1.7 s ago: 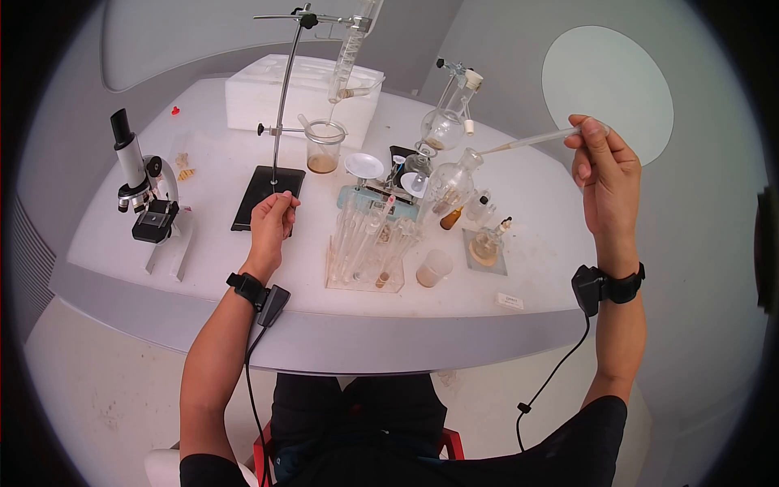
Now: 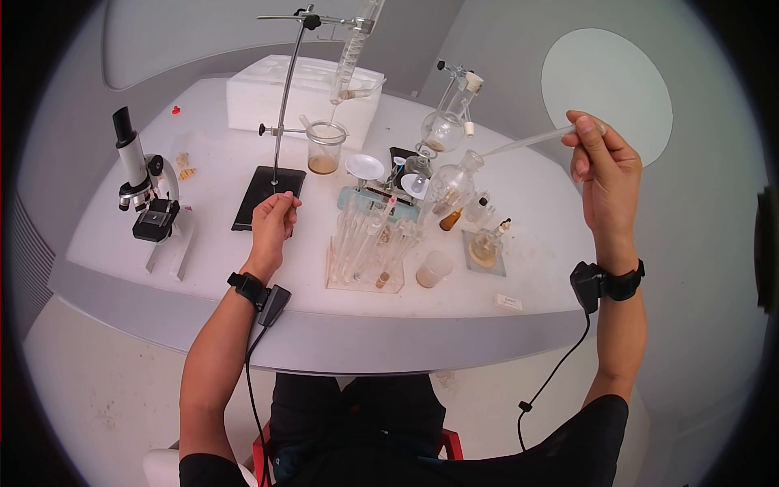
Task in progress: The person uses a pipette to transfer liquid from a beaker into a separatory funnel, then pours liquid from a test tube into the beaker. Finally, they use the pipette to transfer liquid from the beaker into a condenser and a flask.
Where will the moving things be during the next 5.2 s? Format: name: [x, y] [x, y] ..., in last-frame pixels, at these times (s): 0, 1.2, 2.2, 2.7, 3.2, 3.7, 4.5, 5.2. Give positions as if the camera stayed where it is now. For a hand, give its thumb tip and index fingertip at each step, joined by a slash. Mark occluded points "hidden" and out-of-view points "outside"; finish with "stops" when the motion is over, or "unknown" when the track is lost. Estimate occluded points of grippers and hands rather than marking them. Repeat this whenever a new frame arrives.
clear plastic pipette: [540, 139] [524, 131] [359, 111] [341, 129] [335, 134] stops
right hand: [586, 120]/[569, 114] [579, 127]/[559, 122] [373, 101]/[368, 106] [346, 117]/[348, 125] [342, 122]/[343, 128] stops

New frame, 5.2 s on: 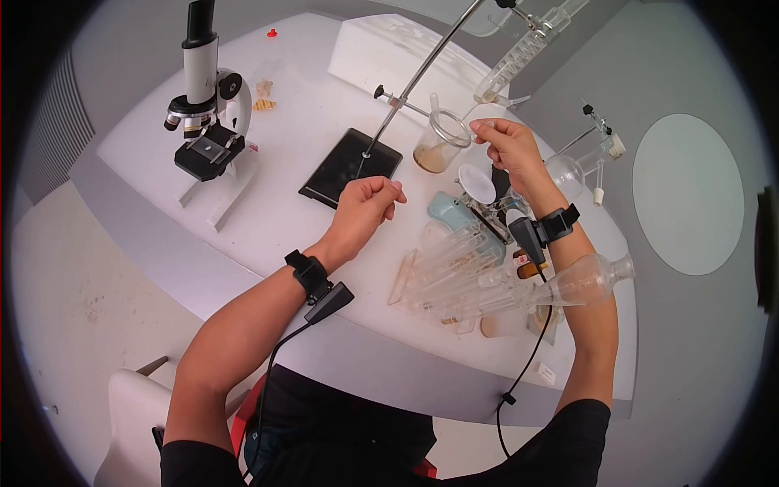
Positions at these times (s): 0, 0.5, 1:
clear plastic pipette: [460, 135] [477, 133] [515, 137]
right hand: [475, 126]/[474, 131] [497, 125]/[492, 129] [541, 139]/[534, 141]

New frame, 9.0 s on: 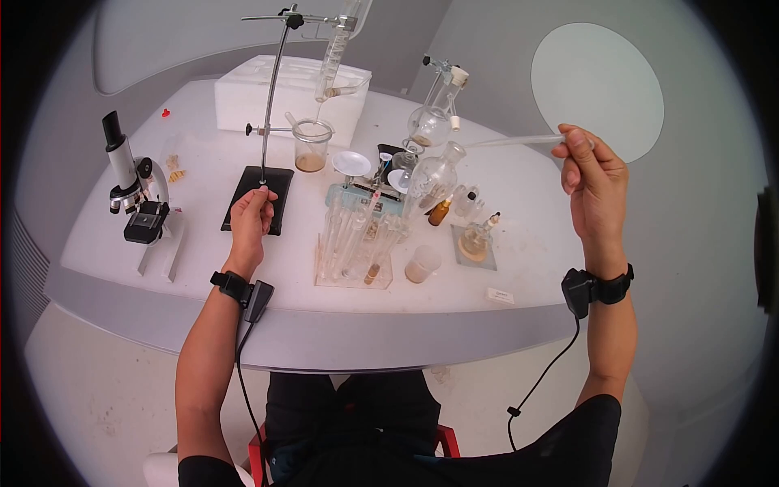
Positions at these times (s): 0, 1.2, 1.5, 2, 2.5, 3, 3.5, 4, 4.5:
clear plastic pipette: [523, 140] [456, 266] [342, 264] [299, 241] [289, 98] [294, 119] [301, 135] stops
left hand: [264, 187]/[274, 198] [379, 281]/[386, 273] [373, 324]/[422, 314] [323, 279]/[367, 266] [292, 81]/[280, 63] [301, 102]/[294, 91] [290, 109]/[281, 101] [264, 160]/[263, 193] [264, 168]/[261, 198]
right hand: [578, 132]/[561, 126] [488, 290]/[515, 261] [405, 347]/[430, 331] [372, 350]/[396, 306] [422, 343]/[422, 335] [431, 329]/[426, 323] [431, 324]/[424, 317] [424, 323]/[417, 319] [442, 199]/[457, 154]

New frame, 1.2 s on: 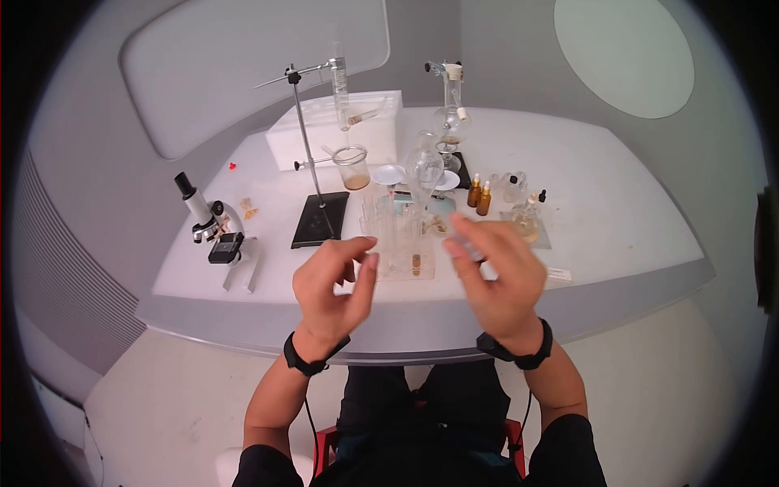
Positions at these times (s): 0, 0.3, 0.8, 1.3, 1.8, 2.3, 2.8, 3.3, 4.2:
clear plastic pipette: [456, 237] [352, 247] [319, 234] [311, 136] [329, 149] [339, 161] stops
left hand: [368, 252]/[367, 243] [354, 279]/[366, 259] [319, 251]/[331, 232] [301, 125]/[289, 114] [324, 136]/[318, 128] [315, 144]/[308, 140] [309, 186]/[314, 212] [310, 193]/[311, 215] [323, 195]/[321, 217]
right hand: [454, 245]/[460, 211] [381, 298]/[379, 275] [359, 303]/[363, 261] [453, 319]/[451, 311] [467, 307]/[461, 302] [466, 302]/[461, 297] [461, 303]/[456, 300] [424, 181]/[433, 141] [397, 193]/[404, 163]

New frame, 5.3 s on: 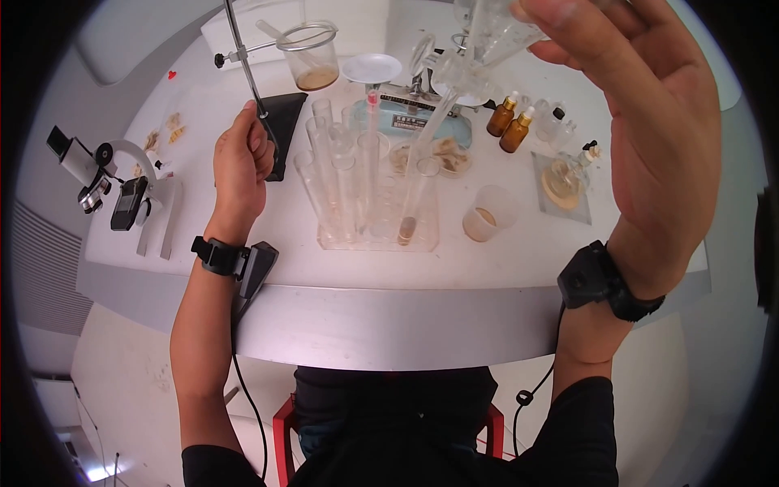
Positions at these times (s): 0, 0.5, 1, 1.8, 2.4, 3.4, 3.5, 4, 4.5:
glass separatory funnel: [491, 37] [456, 57] [438, 67] [437, 72] [439, 62] stops
glass test tube with brown liquid: [417, 200] [417, 200] [417, 200] [417, 200] [417, 200] [421, 203] [420, 203] [420, 195] [564, 134]
right hand: [511, 43]/outside outside [432, 17]/outside [438, 25]/outside outside [413, 227]/[422, 203] [412, 226]/[421, 205] [414, 219]/[424, 202] [567, 143]/[566, 124]

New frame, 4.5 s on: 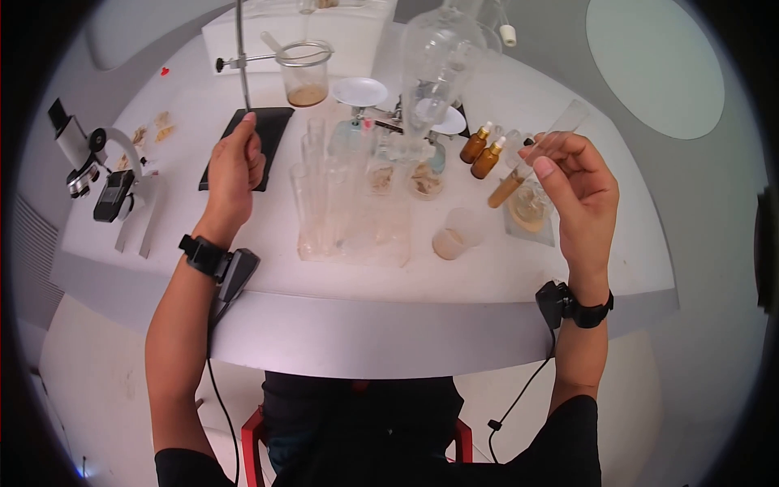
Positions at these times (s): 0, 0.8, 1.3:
glass test tube with brown liquid: [537, 156] [528, 195] [524, 199]
left hand: [250, 115]/[245, 154] [267, 145]/[256, 121] [249, 136]/[250, 123]
right hand: [540, 163]/[540, 146] [533, 210]/[530, 189] [536, 212]/[531, 197]

